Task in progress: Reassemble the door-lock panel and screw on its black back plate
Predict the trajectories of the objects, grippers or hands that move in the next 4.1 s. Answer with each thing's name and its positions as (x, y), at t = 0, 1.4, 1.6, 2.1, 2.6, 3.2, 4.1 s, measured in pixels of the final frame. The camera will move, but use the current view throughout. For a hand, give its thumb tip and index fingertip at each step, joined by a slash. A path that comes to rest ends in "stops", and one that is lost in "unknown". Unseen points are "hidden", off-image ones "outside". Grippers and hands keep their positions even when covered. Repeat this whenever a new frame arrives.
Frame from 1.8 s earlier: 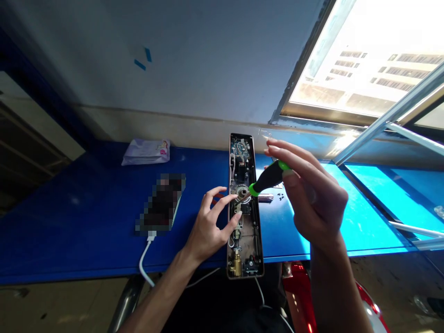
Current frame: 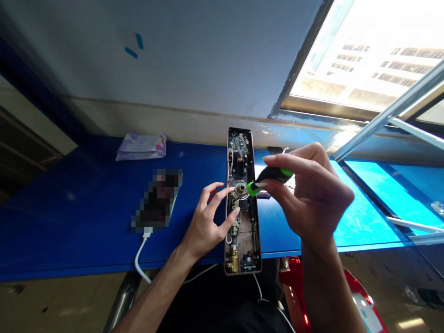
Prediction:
green and black screwdriver: (263, 181) (260, 180) (264, 183) (258, 187) (265, 190) (261, 191) (273, 188)
left hand: (234, 209)/(233, 190) (234, 209)/(233, 190) (234, 209)/(232, 188) (238, 211)/(235, 186) (239, 212)/(234, 186) (239, 213)/(231, 183) (245, 203)/(242, 174)
right hand: (260, 180)/(268, 157) (270, 181)/(264, 150) (260, 183)/(267, 159) (260, 193)/(253, 167) (262, 196)/(267, 171) (254, 197)/(255, 178) (269, 190)/(285, 206)

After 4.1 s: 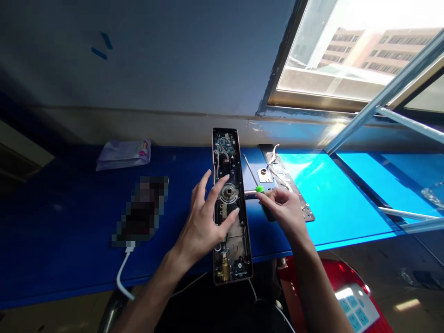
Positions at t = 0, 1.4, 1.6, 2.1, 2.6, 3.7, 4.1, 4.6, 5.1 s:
green and black screwdriver: (260, 191) (252, 199) (252, 198) (248, 204) stops
small square brass plate: (264, 176) (264, 176) (264, 176) (264, 176) (263, 174) (246, 174) (228, 202) (231, 201) hidden
left hand: (233, 208)/(227, 178) (231, 190)/(237, 185) (231, 191)/(239, 185) (250, 182)/(253, 173) (256, 180)/(259, 175) (209, 176)/(212, 162) (211, 181)/(213, 167) (222, 172)/(228, 160) (273, 177)/(274, 176)
right hand: (256, 193)/(274, 207) (250, 200)/(256, 202) (250, 200)/(254, 202) (262, 183)/(263, 187) (268, 172)/(261, 166) (251, 168)/(249, 165) (227, 195)/(225, 198) (231, 196)/(227, 187) (278, 175)/(278, 173)

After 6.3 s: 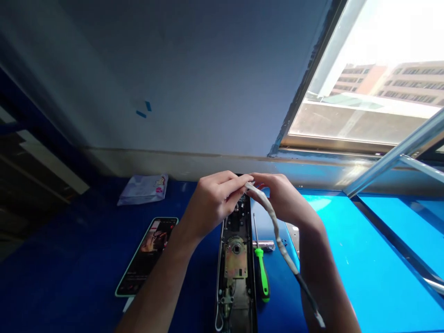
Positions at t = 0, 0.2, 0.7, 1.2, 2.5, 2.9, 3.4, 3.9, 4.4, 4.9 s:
white wrapped connector cable: (280, 242) (279, 241) (279, 230) (284, 234) (259, 243) (265, 244) (275, 260) (274, 291) stops
left hand: (245, 186)/(254, 181) (250, 183)/(259, 179) (247, 180)/(251, 167) (238, 189)/(234, 167) (238, 193)/(239, 168) (240, 194)/(238, 169) (244, 193)/(245, 167) (298, 242)/(298, 233) (297, 246)/(298, 236) (298, 242)/(301, 233)
right hand: (247, 192)/(241, 190) (246, 189)/(247, 197) (250, 188)/(247, 192) (253, 196)/(246, 198) (253, 204)/(245, 203) (254, 201)/(244, 202) (258, 206)/(244, 207) (299, 237)/(306, 222) (302, 243)/(308, 241) (304, 233)/(307, 237)

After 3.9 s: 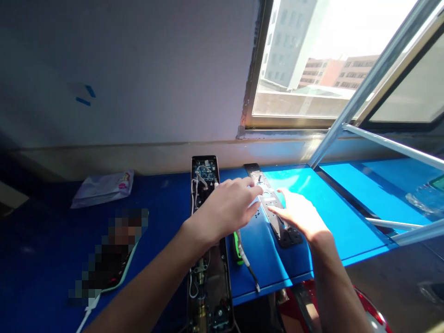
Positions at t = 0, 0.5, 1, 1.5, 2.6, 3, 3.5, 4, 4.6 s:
long black back plate: (272, 203) (270, 202) (271, 202) (274, 193) (219, 202) (234, 202) (237, 202) (233, 199) (222, 183)
left hand: (258, 204)/(260, 197) (261, 210)/(262, 202) (259, 204)/(263, 198) (240, 234)/(234, 231) (181, 178)/(184, 185) (172, 177)/(175, 183) (170, 175)/(175, 183) (179, 175)/(183, 183) (191, 167)/(189, 179)
right hand: (268, 206)/(273, 193) (272, 212)/(278, 210) (274, 203)/(277, 206) (280, 200)/(284, 207) (233, 218)/(241, 223) (246, 222)/(252, 228) (250, 225)/(257, 231) (246, 218)/(251, 223) (237, 206)/(244, 210)

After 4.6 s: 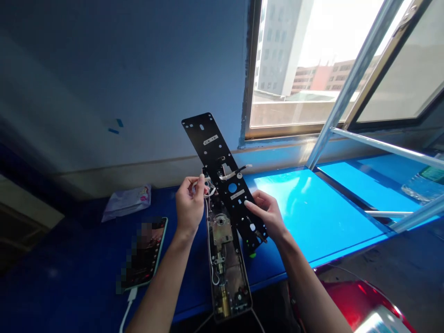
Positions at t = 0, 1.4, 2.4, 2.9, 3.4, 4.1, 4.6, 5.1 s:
white wrapped connector cable: (232, 173) (232, 173) (257, 174) (255, 200) (244, 209) (252, 221) (252, 227) (250, 225)
long black back plate: (231, 185) (224, 197) (222, 228) (224, 231) (224, 234) stops
left hand: (206, 174)/(204, 184) (214, 191)/(211, 190) (218, 208)/(214, 214) (218, 208)/(216, 213) (221, 213)/(217, 217) (217, 216)/(209, 211) (211, 215)/(202, 209) (213, 212)/(208, 200)
right hand: (245, 202)/(251, 206) (233, 208)/(240, 213) (248, 171)/(243, 169) (224, 193)/(221, 190) (222, 203)/(218, 207) (223, 209)/(223, 210) (220, 206)/(219, 207) (220, 205)/(218, 199)

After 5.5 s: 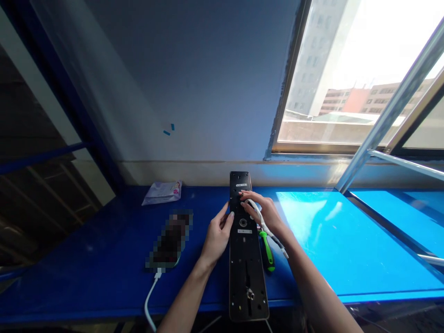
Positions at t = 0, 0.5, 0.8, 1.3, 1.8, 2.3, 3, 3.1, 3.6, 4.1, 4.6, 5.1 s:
green and black screwdriver: (264, 239) (264, 239) (264, 239) (264, 239) (266, 234) (292, 191) (308, 189) (311, 190) (317, 198) (309, 200) (312, 198) (319, 196)
white wrapped connector cable: (266, 228) (270, 234) (274, 237) (270, 255) stops
left hand: (238, 211)/(234, 200) (239, 213)/(230, 202) (243, 216)/(230, 201) (242, 215)/(230, 202) (236, 215)/(234, 200) (277, 210)/(281, 209) (279, 227)/(281, 229) (280, 227)/(281, 229) (279, 226)/(280, 227) (279, 229)/(278, 229) (279, 226)/(279, 224) (279, 216)/(281, 218)
right hand: (244, 203)/(240, 202) (246, 205)/(243, 208) (246, 209)/(243, 212) (255, 208)/(249, 198) (257, 233)/(268, 230) (282, 188)/(280, 186) (311, 186)/(312, 181) (314, 184)/(315, 179) (316, 183)/(324, 177) (301, 188)/(312, 181) (308, 185)/(319, 181) (325, 181)/(329, 179)

